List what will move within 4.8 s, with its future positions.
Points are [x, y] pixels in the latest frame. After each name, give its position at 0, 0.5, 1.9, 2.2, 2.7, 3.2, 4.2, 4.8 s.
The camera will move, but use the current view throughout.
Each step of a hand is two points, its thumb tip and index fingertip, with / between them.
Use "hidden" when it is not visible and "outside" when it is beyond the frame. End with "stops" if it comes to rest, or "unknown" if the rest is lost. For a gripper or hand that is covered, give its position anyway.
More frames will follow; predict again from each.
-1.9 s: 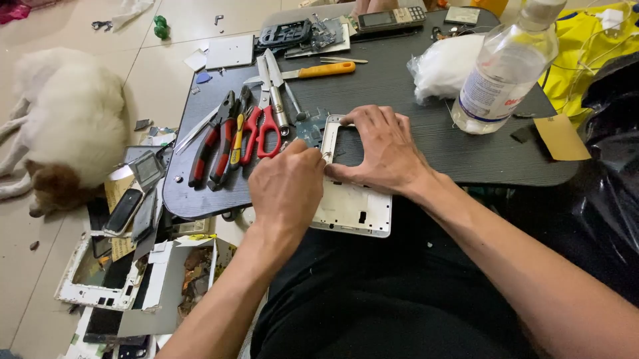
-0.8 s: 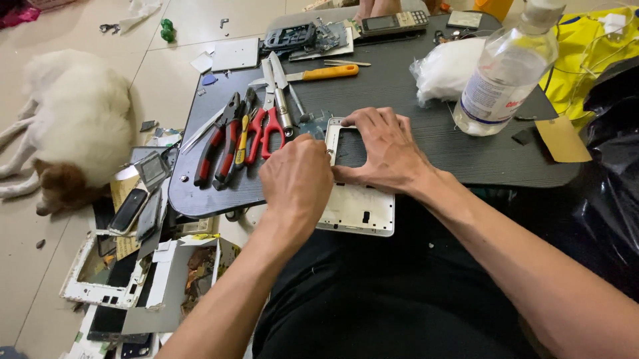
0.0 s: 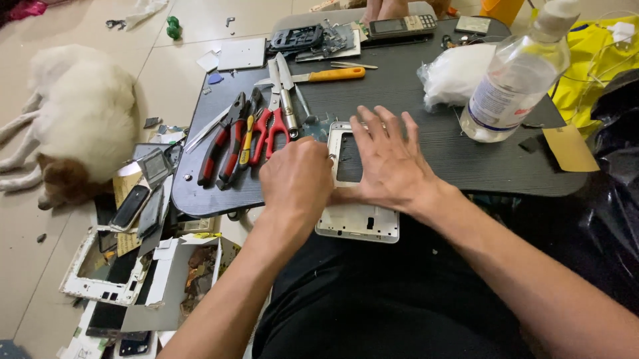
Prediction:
white plastic device frame: [360, 183] [369, 166] [379, 169] stops
left hand: [325, 163]/[323, 169] [320, 162]/[322, 163] [329, 169]/[323, 178] [333, 174]/[335, 183] [319, 167]/[326, 177] [333, 170]/[331, 173] [331, 172]/[329, 174] [319, 162]/[322, 164]
right hand: [322, 201]/[351, 123] [336, 191]/[354, 167] [343, 189]/[351, 170] stops

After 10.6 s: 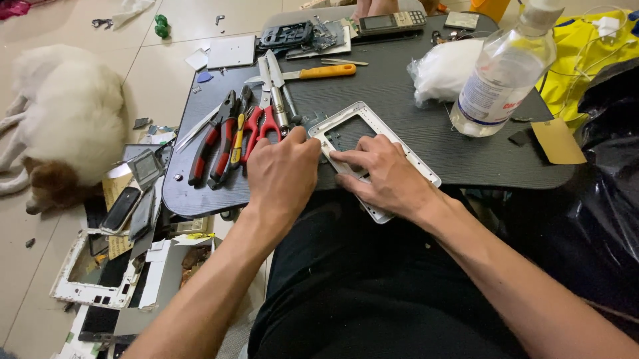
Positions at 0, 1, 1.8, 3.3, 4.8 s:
right hand: [336, 177]/[333, 160] [336, 179]/[332, 161] [334, 178]/[334, 161] [327, 142]/[332, 143] [324, 139]/[332, 142]

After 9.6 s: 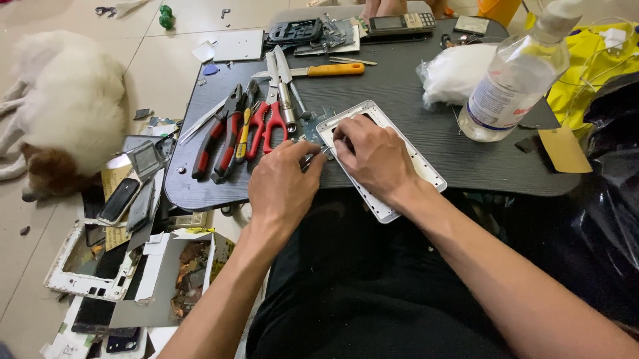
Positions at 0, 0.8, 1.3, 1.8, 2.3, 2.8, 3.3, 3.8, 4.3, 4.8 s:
small thin metal tool: [315, 155] [320, 146] [320, 146] [319, 145] [327, 144] [326, 147] [331, 149] [325, 149] stops
right hand: [332, 141]/[336, 140] [339, 141]/[340, 143] [334, 140]/[341, 142] [334, 141]/[340, 142] [336, 141]/[341, 142] [325, 158]/[338, 148] [326, 163]/[342, 151] [341, 149]/[342, 138] [341, 152]/[338, 151] [340, 156]/[336, 155]

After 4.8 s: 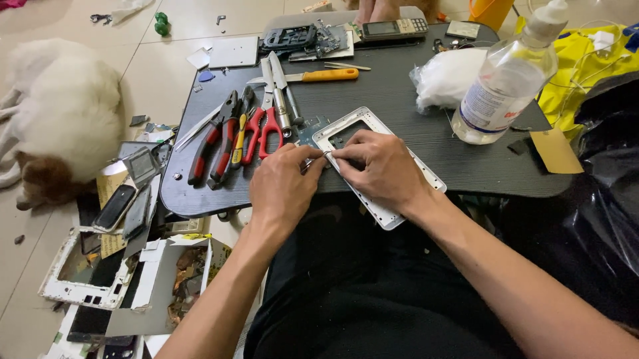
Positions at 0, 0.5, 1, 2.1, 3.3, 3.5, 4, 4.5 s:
right hand: [336, 160]/[332, 160] [332, 162]/[335, 162] [333, 175]/[332, 167] stops

